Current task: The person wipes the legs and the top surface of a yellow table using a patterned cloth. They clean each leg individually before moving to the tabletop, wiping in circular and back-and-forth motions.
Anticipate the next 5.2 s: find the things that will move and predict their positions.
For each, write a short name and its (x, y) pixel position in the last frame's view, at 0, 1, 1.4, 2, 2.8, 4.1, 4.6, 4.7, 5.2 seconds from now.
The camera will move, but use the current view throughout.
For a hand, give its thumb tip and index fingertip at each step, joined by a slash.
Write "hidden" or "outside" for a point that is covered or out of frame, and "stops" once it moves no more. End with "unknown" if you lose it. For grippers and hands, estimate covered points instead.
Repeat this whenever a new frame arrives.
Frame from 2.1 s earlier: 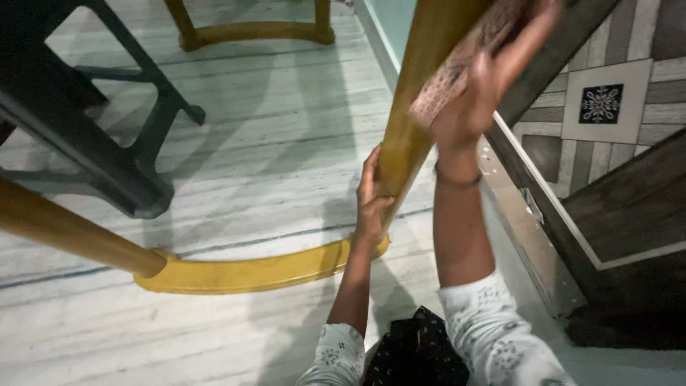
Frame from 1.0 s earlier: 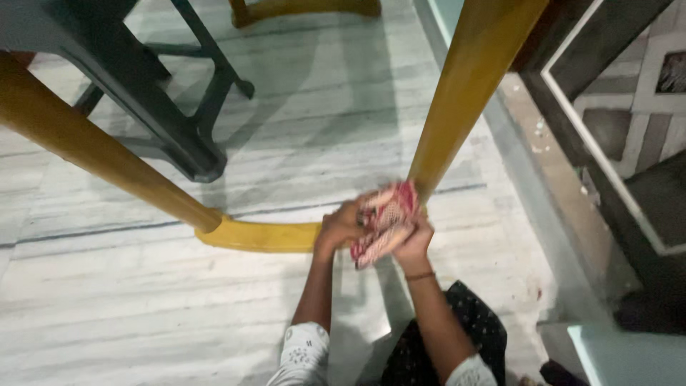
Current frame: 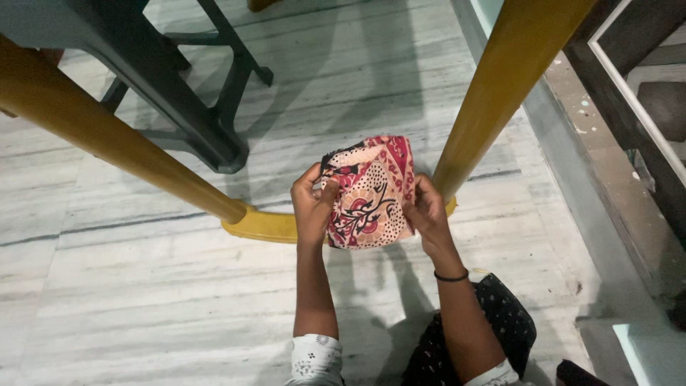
red and pink patterned cloth: (368, 193) (396, 215) (372, 215) (180, 157) (296, 225) (241, 245) (266, 257) (281, 251) (314, 245)
left hand: (338, 175)/(341, 166) (380, 212)/(377, 172) (317, 219)/(317, 196) (160, 170)/(74, 109) (276, 226)/(266, 197) (268, 256)/(241, 235) (301, 297)/(295, 260) (314, 292)/(305, 252) (332, 277)/(318, 242)
right hand: (401, 199)/(400, 187) (406, 225)/(406, 208) (417, 225)/(423, 225) (208, 169)/(214, 123) (306, 216)/(301, 195) (259, 242)/(263, 218) (295, 270)/(290, 236) (308, 265)/(303, 231) (335, 265)/(339, 236)

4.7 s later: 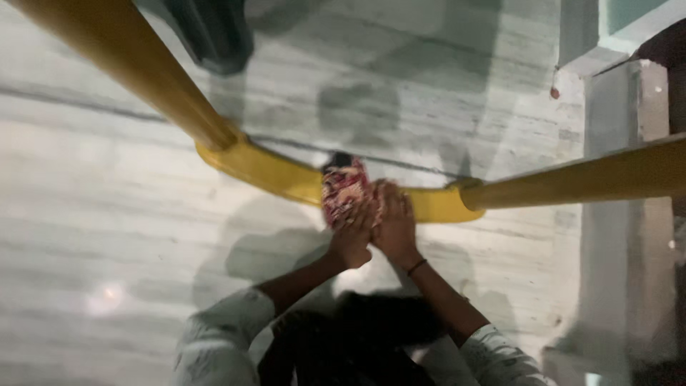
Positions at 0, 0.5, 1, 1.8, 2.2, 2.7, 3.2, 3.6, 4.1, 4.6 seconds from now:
red and pink patterned cloth: (349, 193) (390, 205) (321, 180) (341, 167) (396, 193) (396, 224) (412, 212) (429, 225) (430, 219) (446, 218)
left hand: (365, 247)/(373, 205) (395, 244)/(398, 205) (314, 221)/(310, 182) (349, 213)/(342, 177) (406, 235)/(396, 195) (392, 258)/(389, 226) (401, 230)/(404, 197) (429, 254)/(433, 201) (422, 235)/(428, 204) (424, 271)/(439, 203)
right hand: (372, 219)/(383, 184) (402, 234)/(418, 206) (314, 222)/(324, 192) (341, 205)/(348, 181) (394, 219)/(400, 193) (389, 259)/(403, 226) (404, 247)/(425, 209) (428, 256)/(443, 216) (426, 252)/(449, 218) (444, 248)/(466, 217)

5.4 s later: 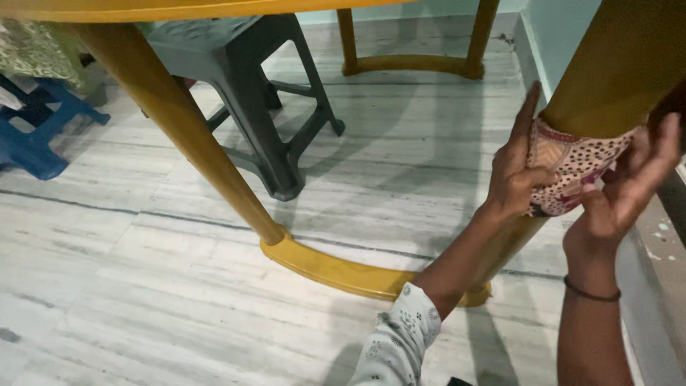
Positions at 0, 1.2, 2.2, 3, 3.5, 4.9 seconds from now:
red and pink patterned cloth: (573, 166) (537, 123) (469, 305) (411, 297) (328, 250) (329, 169)
left hand: (553, 183)/(532, 90) (545, 134)/(486, 54) (499, 317)/(503, 301) (374, 323)/(401, 311) (274, 289)/(285, 250) (314, 154)/(301, 128)
right hand: (576, 188)/(657, 135) (589, 130)/(582, 102) (492, 324)/(498, 285) (427, 296)/(430, 280) (376, 250)/(379, 224) (350, 163)/(359, 154)

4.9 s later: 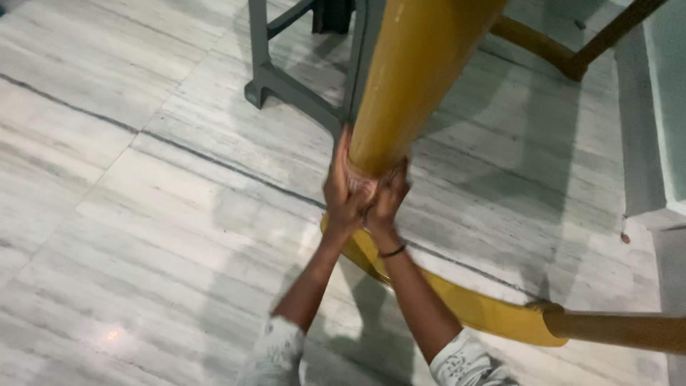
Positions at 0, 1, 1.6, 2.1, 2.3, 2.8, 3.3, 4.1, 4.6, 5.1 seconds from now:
red and pink patterned cloth: (364, 187) (349, 274) (375, 291) (335, 243) (333, 224) (310, 219) (330, 211) (311, 193) (324, 184) (441, 186)
left hand: (371, 184)/(342, 131) (339, 302)/(351, 275) (334, 283)/(329, 273) (294, 228)/(292, 211) (328, 257)/(335, 226) (301, 262)/(304, 219) (325, 262)/(335, 223) (308, 242)/(312, 218) (330, 226)/(330, 191) (435, 229)/(459, 193)
right hand: (382, 173)/(391, 161) (369, 270)/(360, 251) (415, 279)/(396, 268) (383, 226)/(385, 208) (367, 221)/(364, 192) (326, 255)/(329, 214) (352, 245)/(358, 204) (322, 230)/(347, 190) (334, 225)/(348, 187) (442, 218)/(464, 190)

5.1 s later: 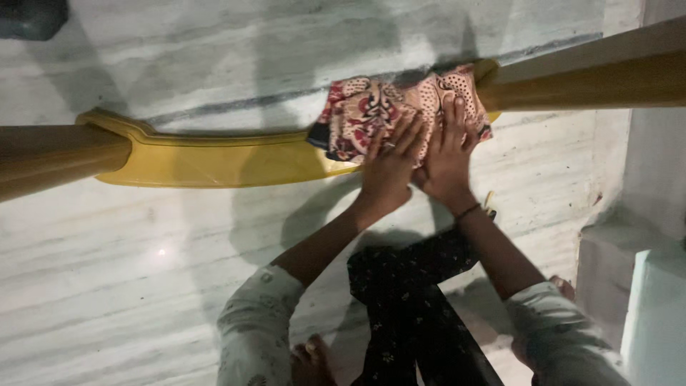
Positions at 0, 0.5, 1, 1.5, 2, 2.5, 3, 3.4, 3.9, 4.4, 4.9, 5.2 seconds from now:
red and pink patterned cloth: (401, 116) (182, 169) (278, 156) (369, 149) (179, 182) (324, 175) (397, 249) (438, 301) (465, 326) (469, 336) (468, 266) (458, 248)
left hand: (400, 173)/(422, 122) (191, 216)/(183, 181) (298, 223)/(297, 182) (358, 210)/(374, 165) (205, 229)/(179, 191) (340, 240)/(340, 194) (364, 265)/(380, 241) (392, 262)/(414, 234) (469, 305)/(511, 291) (453, 326)/(506, 332) (385, 252)/(418, 229) (424, 247)/(432, 215)
right hand: (408, 157)/(434, 113) (206, 224)/(195, 167) (306, 204)/(311, 158) (367, 183)/(399, 144) (201, 231)/(189, 179) (359, 207)/(354, 170) (425, 242)/(425, 235) (444, 311)/(442, 304) (516, 332)/(478, 293) (488, 292)/(474, 280) (532, 271)/(542, 262) (486, 267)/(527, 236)

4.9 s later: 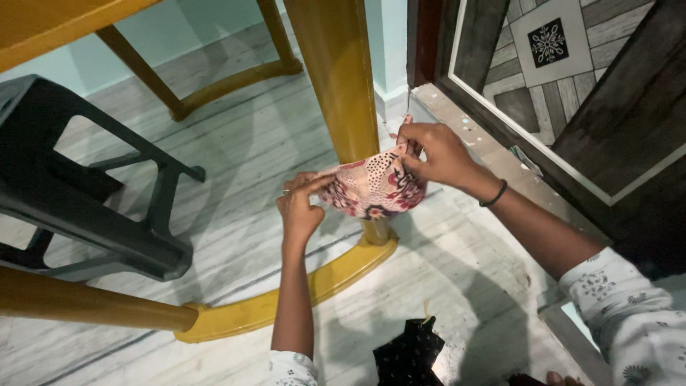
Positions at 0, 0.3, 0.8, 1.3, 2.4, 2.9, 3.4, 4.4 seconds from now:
red and pink patterned cloth: (372, 184) (362, 177) (370, 163) (357, 48) (395, 249) (366, 248) (363, 250) (388, 374)
left hand: (316, 209)/(331, 178) (347, 197)/(336, 162) (360, 179)/(347, 135) (336, 50)/(309, 6) (395, 245)/(374, 221) (358, 244)/(356, 222) (343, 240)/(341, 227) (326, 347)/(307, 323)
right hand: (403, 156)/(404, 145) (383, 178)/(388, 134) (365, 175)/(394, 106) (338, 32)/outside (390, 247)/(399, 225) (364, 248)/(359, 220) (368, 251)/(369, 235) (493, 367)/(506, 367)

